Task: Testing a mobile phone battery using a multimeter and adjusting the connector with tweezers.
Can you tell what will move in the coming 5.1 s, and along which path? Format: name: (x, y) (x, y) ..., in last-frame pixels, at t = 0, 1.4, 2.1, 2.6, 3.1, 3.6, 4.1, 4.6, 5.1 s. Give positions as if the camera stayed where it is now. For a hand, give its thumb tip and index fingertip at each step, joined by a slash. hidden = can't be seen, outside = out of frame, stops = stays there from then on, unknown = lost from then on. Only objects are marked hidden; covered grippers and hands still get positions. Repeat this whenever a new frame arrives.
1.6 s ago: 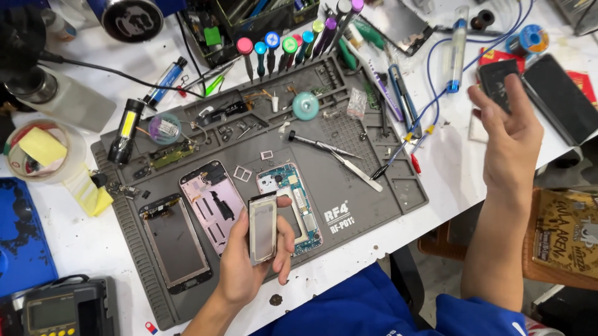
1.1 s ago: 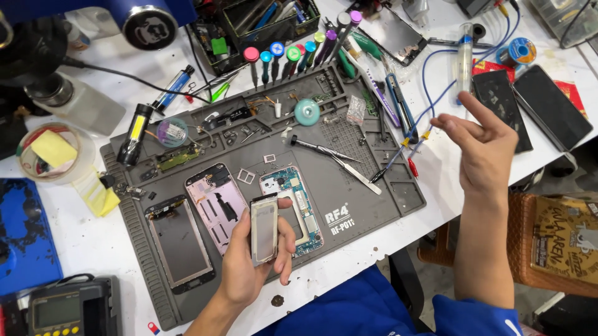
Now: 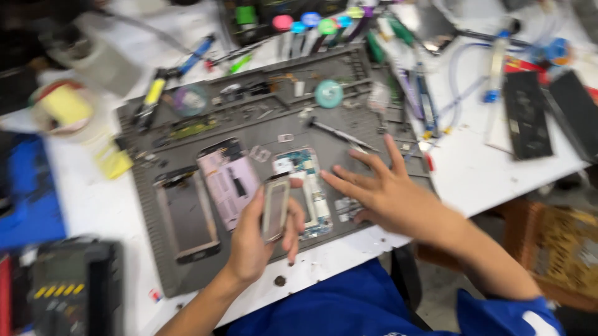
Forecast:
phone battery: (275, 208) (287, 212) (324, 201) (333, 209) (322, 218) (326, 221) (344, 200) (343, 201) (355, 194)
red clip test lead with blue wire: (429, 161) (409, 140) (398, 142) (473, 62) (441, 92) (498, 144) (385, 139) (378, 145) (378, 150)
left hand: (262, 189)/(306, 184) (275, 190)/(323, 194) (331, 198)/(322, 187) (340, 209)/(332, 194) (331, 216)/(321, 201) (335, 219)/(327, 205) (353, 197)/(345, 187) (351, 197)/(343, 186) (363, 191)/(355, 180)
right hand: (360, 214)/(331, 171) (412, 143)/(416, 136) (395, 148)/(398, 142) (459, 69)/(476, 59) (441, 85)/(435, 82) (479, 142)/(482, 140) (380, 139)/(372, 137) (375, 144)/(368, 145) (373, 150)/(376, 149)

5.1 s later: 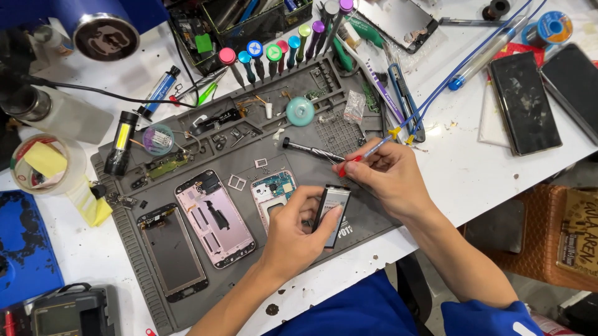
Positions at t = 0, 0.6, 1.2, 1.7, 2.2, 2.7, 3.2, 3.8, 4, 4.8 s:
phone battery: (331, 215) (337, 210) (339, 209) (347, 204) (341, 194) (347, 200) (284, 231) (253, 259) (245, 263) (248, 280)
red clip test lead with blue wire: (349, 166) (353, 172) (354, 173) (363, 181) (371, 182) (363, 180) (418, 148) (418, 177) (419, 187) (419, 187)
left hand: (338, 211)/(330, 199) (347, 210)/(335, 195) (342, 205)/(338, 195) (340, 205)/(344, 197) (341, 203)/(347, 192) (343, 206)/(342, 201) (293, 229)/(290, 221) (253, 251)/(250, 253) (248, 258)/(246, 257) (248, 277)/(253, 270)
right hand: (347, 164)/(351, 163) (349, 169)/(355, 169) (346, 174)/(351, 165) (362, 181)/(368, 174) (372, 183)/(379, 175) (367, 176)/(373, 175) (410, 161)/(416, 145) unknown

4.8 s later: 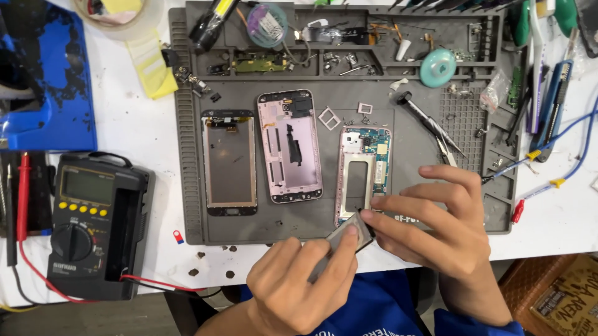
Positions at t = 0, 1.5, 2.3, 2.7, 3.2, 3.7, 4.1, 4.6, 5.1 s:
phone battery: (344, 242) (347, 230) (368, 220) (369, 222) (369, 220) (368, 221) (367, 227) (371, 229) (370, 224)
left hand: (348, 240)/(354, 235) (358, 227)/(351, 219) (331, 203)/(330, 189) (326, 207)/(336, 196) (333, 206)/(337, 194) (333, 205)/(335, 194) (330, 226)/(330, 210) (333, 239)/(339, 223) (340, 251)/(347, 232)
right hand: (379, 233)/(366, 211) (382, 225)/(384, 210) (378, 209)/(363, 205) (368, 216)/(351, 195) (367, 217)/(352, 197) (367, 217)/(357, 214) (361, 225)/(354, 224) (358, 226)/(347, 228) (355, 231)/(347, 230)

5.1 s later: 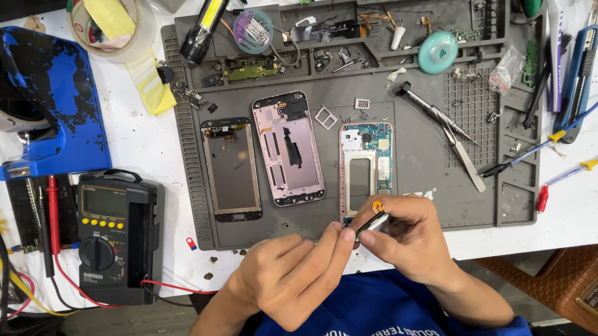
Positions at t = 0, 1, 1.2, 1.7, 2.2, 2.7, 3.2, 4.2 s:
left hand: (338, 256)/(346, 235) (337, 228)/(340, 229) (310, 224)/(315, 219) (328, 227)/(338, 214) (340, 240)/(336, 220) (335, 225)/(336, 216) (326, 231)/(328, 231) (333, 223)/(334, 218)
right hand: (358, 232)/(352, 230) (355, 228)/(352, 230) (354, 228)/(351, 231) (350, 222)/(347, 224) (348, 222)/(351, 226) (349, 224)/(349, 225) (351, 219)/(349, 219) (348, 222)/(348, 217)

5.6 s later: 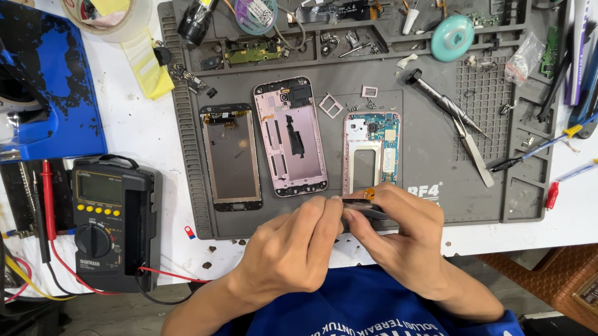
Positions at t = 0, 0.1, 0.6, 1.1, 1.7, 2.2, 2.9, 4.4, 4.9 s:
phone battery: (366, 217) (367, 216) (370, 210) (361, 207) (356, 192) (347, 195) (361, 196) (360, 197) (367, 189)
thin black plastic battery strip: hidden hidden hidden hidden hidden (343, 163) (351, 178) (325, 80) (303, 83)
left hand: (337, 215)/(332, 201) (338, 217)/(332, 200) (323, 213)/(318, 190) (328, 190)/(328, 191) (329, 160)/(334, 158) (329, 144)/(333, 145) (334, 179)/(339, 174) (330, 83)/(329, 81) (211, 152)/(209, 104)
right hand: (348, 210)/(354, 208) (348, 210)/(353, 207) (348, 208)/(354, 204) (337, 210)/(345, 207) (343, 198)/(334, 165) (340, 198)/(331, 163) (354, 200)/(350, 183) (358, 197)/(351, 178) (364, 190)/(357, 174)

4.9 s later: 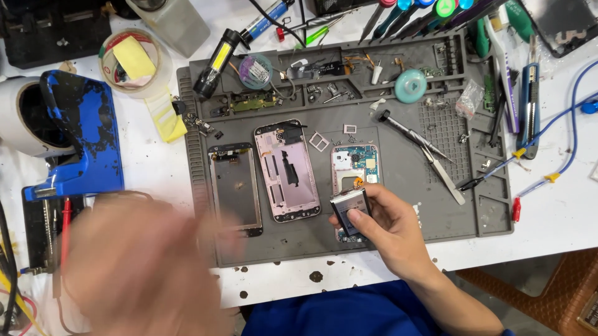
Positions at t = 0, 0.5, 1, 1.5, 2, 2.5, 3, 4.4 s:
phone battery: (353, 213) (350, 214) (358, 220) (360, 224) stops
thin black plastic battery strip: (301, 126) (301, 126) (295, 123) (306, 114) (297, 119) (305, 114) (315, 113) (344, 205)
left hand: (230, 177)/(229, 144) (237, 256)/(232, 200) (283, 126)/(279, 126) (298, 119)/(289, 121) (301, 119)/(294, 121) (315, 117)/(313, 113) (306, 116)/(312, 118) (347, 223)/(346, 207)
right hand: (350, 213)/(343, 201) (345, 217)/(340, 204) (357, 223)/(352, 215) (360, 226)/(352, 218) (358, 226)/(352, 220) (359, 227)/(353, 221) (358, 226)/(351, 219) (356, 227)/(355, 209)

